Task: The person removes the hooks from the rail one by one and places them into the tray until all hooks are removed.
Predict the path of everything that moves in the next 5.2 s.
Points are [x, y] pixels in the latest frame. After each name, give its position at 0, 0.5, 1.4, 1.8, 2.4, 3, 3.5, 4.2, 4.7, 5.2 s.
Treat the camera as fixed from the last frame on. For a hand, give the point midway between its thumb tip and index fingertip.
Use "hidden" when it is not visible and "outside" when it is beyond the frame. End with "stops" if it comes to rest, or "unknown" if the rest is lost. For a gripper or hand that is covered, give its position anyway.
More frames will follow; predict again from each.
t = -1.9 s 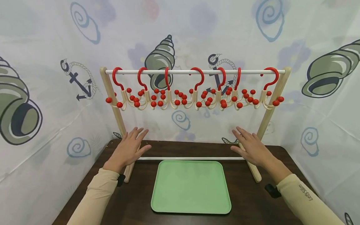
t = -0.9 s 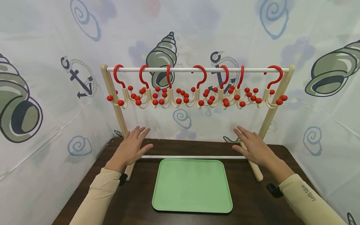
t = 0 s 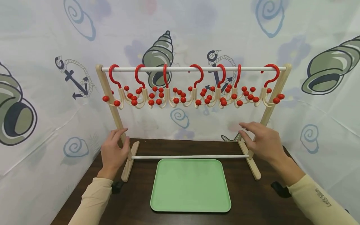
red and cream multi-prong hook: [264, 91] [264, 91] [264, 92] [267, 86] [272, 101] [227, 169] [213, 166] stops
left hand: [123, 133] [115, 136] [121, 138] stops
right hand: [235, 128] [263, 92] [259, 91] [264, 83] [267, 100] [223, 168] [208, 166] [206, 166] [207, 167] [228, 154]

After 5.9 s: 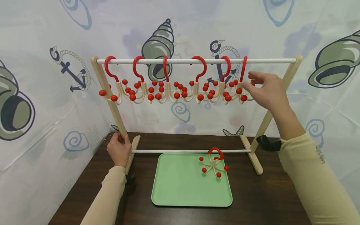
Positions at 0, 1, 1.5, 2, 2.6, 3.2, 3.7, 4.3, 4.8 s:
red and cream multi-prong hook: [240, 85] [247, 83] [256, 85] [259, 83] [252, 101] [242, 110] [244, 149] [229, 190] [219, 187]
right hand: [240, 77] [242, 80] [250, 81] [254, 79] [249, 99] [238, 109] [241, 147] [225, 189] [215, 184]

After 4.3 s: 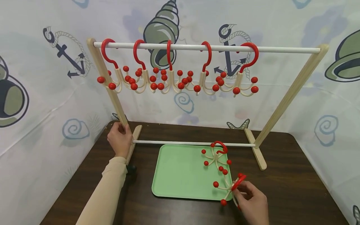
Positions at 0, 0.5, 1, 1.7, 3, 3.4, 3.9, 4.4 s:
red and cream multi-prong hook: [232, 187] [221, 184] [219, 177] stops
red and cream multi-prong hook: [239, 77] [239, 77] [239, 77] [239, 77] [239, 76] [240, 75] [258, 74] [236, 118]
right hand: [228, 185] [217, 180] [214, 173] [221, 174] [233, 75] [234, 76] [251, 74] [231, 117]

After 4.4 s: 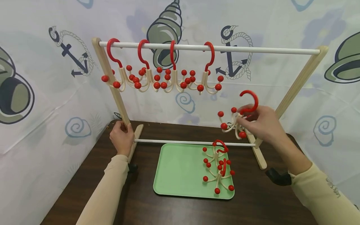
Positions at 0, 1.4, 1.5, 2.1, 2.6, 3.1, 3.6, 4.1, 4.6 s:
red and cream multi-prong hook: [237, 117] [198, 150] stops
red and cream multi-prong hook: [205, 75] [205, 75] [205, 75] [205, 75] [205, 75] [205, 75] [203, 75] [208, 74] [226, 68]
right hand: [232, 116] [192, 148] [193, 149] [199, 146] [203, 124] [208, 74] [195, 77] [201, 76] [219, 69]

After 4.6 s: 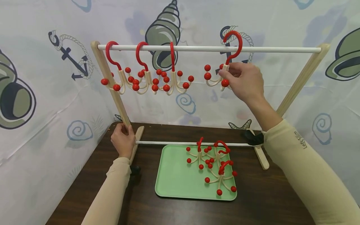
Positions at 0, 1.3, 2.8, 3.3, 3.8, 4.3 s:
red and cream multi-prong hook: [226, 69] [207, 188] [208, 181] stops
right hand: [218, 69] [199, 187] [201, 179] [203, 183] [212, 180] [205, 140]

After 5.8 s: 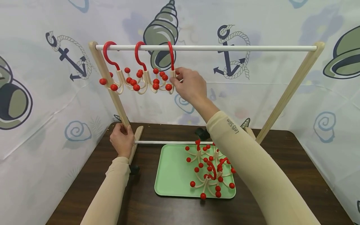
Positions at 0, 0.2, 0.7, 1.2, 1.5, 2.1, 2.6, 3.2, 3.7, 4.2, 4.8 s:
red and cream multi-prong hook: [173, 74] [175, 74] [185, 69] [199, 92] [184, 120] [172, 150] [173, 151] stops
right hand: [168, 76] [170, 76] [180, 70] [191, 93] [178, 120] [170, 148] [169, 148] [172, 152] [171, 149] [176, 144] [176, 121]

